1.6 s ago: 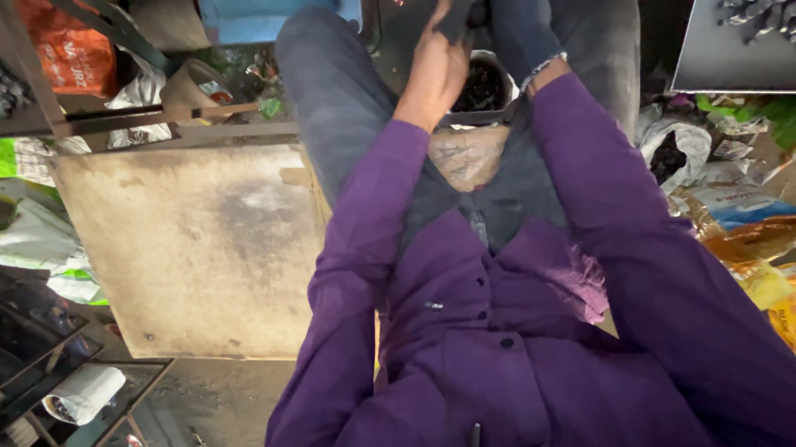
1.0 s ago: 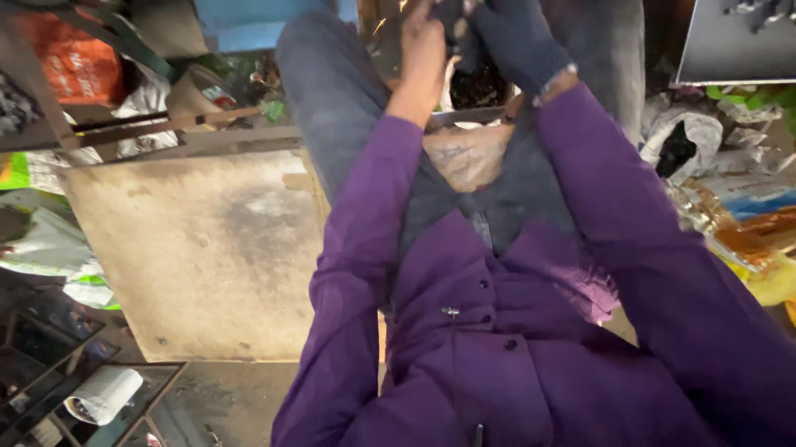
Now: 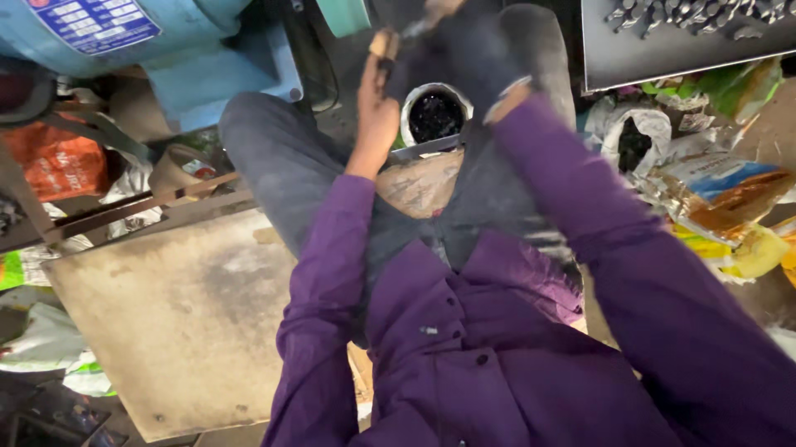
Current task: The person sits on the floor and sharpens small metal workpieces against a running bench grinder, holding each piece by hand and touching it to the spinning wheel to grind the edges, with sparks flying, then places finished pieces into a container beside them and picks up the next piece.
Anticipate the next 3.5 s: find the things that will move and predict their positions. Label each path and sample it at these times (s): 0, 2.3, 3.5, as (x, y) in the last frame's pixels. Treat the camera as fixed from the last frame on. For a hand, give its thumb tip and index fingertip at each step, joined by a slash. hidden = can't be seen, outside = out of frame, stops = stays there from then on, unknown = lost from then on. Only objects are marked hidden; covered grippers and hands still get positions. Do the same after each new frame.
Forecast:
left hand: (394, 96)/(383, 48) (394, 86)/(385, 43) (401, 84)/(401, 59)

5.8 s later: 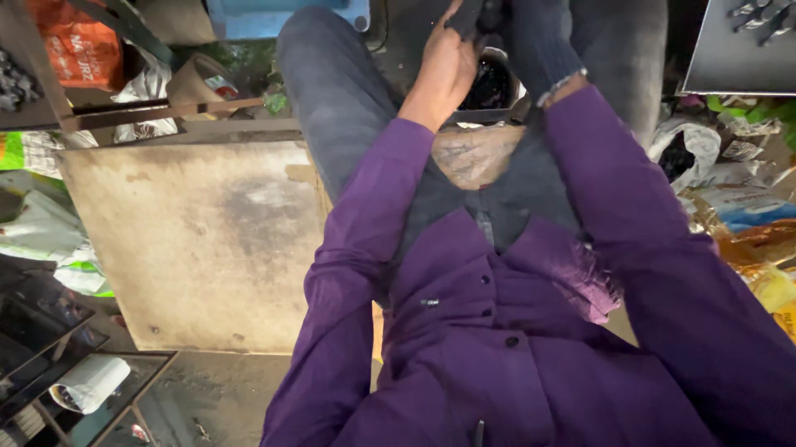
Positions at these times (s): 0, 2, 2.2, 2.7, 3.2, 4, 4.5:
small metal workpiece: hidden hidden (448, 24) outside (459, 3) (470, 7) hidden
left hand: (473, 3)/outside (461, 40)/outside (435, 27)/(438, 0) (440, 14)/outside (438, 37)/(444, 5) (458, 18)/outside (471, 30)/outside
right hand: outside/(501, 3) outside (472, 15)/outside outside/(465, 11) (470, 26)/(480, 12) (480, 15)/(480, 26) outside

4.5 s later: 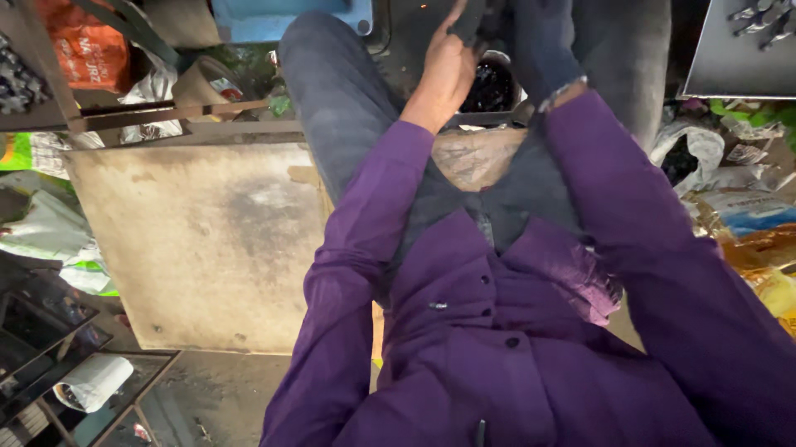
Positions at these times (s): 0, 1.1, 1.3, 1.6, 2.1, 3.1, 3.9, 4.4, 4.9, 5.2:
small metal workpiece: hidden hidden hidden (442, 30) (465, 1) hidden (475, 0) (477, 15) hidden hidden
left hand: (473, 34)/outside (508, 99)/(528, 57) (478, 49)/(490, 15) (427, 39)/(420, 14) (447, 9)/outside (469, 38)/outside (465, 43)/outside (464, 49)/(467, 13) (485, 74)/(501, 22) (436, 46)/(441, 4)

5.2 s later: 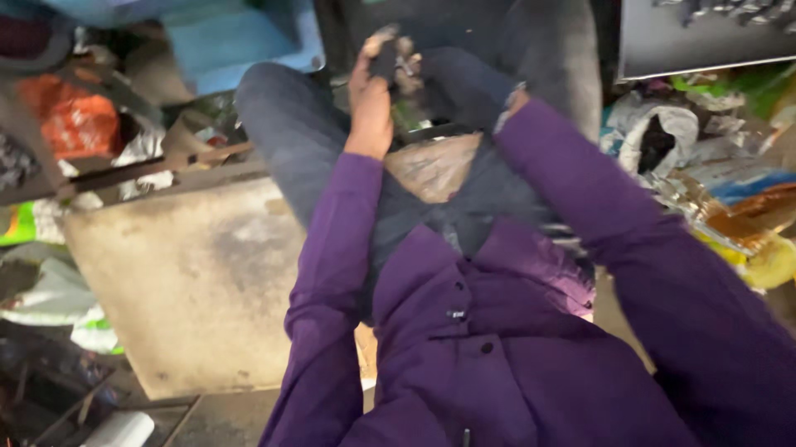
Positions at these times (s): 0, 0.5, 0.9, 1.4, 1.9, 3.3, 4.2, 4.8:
small metal workpiece: (392, 35) (413, 16) (406, 39) (415, 30) hidden hidden hidden hidden
left hand: (390, 70)/(388, 31) (404, 36)/(414, 10) (395, 49)/(392, 20) (409, 56)/(406, 15) (422, 51)/(419, 12) (410, 73)/(420, 41) (397, 39)/(404, 14) (403, 50)/(403, 14)
right hand: (410, 64)/(405, 72) (419, 22)/(416, 36) (422, 38)/(421, 34) (421, 35)/(425, 45) (451, 24)/(449, 15) unknown

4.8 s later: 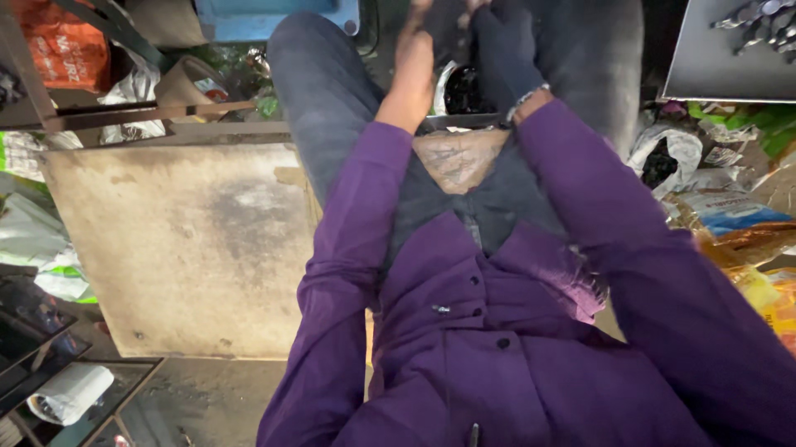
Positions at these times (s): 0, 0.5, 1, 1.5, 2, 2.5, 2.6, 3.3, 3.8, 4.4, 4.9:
small metal workpiece: hidden hidden hidden hidden hidden hidden outside (436, 33) (454, 2) (452, 10) (450, 18)
left hand: (438, 28)/outside (443, 37)/outside (447, 10)/outside (440, 13)/outside (448, 86)/(460, 40) (451, 77)/(472, 34) (441, 49)/(453, 21) (422, 36)/(431, 6) (443, 12)/outside (459, 31)/outside (438, 25)/outside
right hand: (475, 13)/(473, 17) (465, 17)/(460, 34) outside/(470, 4) (461, 12)/(455, 24) unknown

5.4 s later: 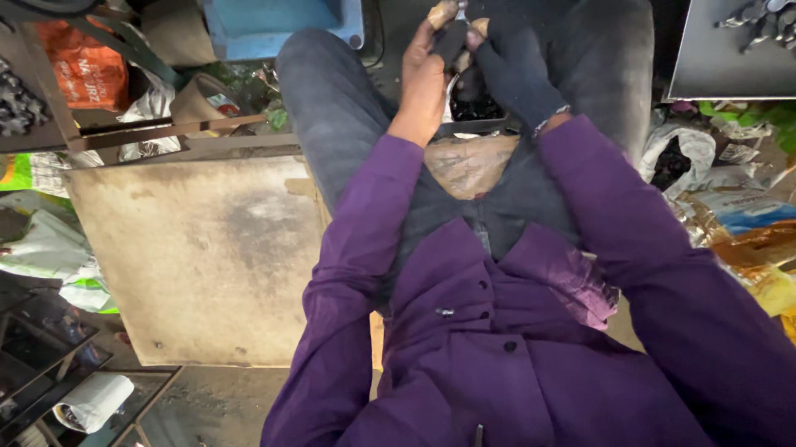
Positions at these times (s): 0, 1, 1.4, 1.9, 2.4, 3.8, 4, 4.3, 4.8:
small metal workpiece: hidden hidden (443, 31) (456, 8) (450, 35) (454, 5) (459, 2) (470, 56) hidden
left hand: (449, 44)/(453, 5) (490, 74)/(494, 29) (430, 48)/(437, 23) (440, 24)/(456, 4) (433, 36)/(434, 10) (443, 52)/(449, 6) (441, 33)/outside (449, 81)/(450, 31) (457, 62)/(459, 28)
right hand: (477, 32)/(474, 26) outside (459, 53)/(448, 65) (470, 5)/(462, 18) (468, 38)/(465, 35) (470, 28)/(465, 32) (457, 22)/(458, 31) unknown

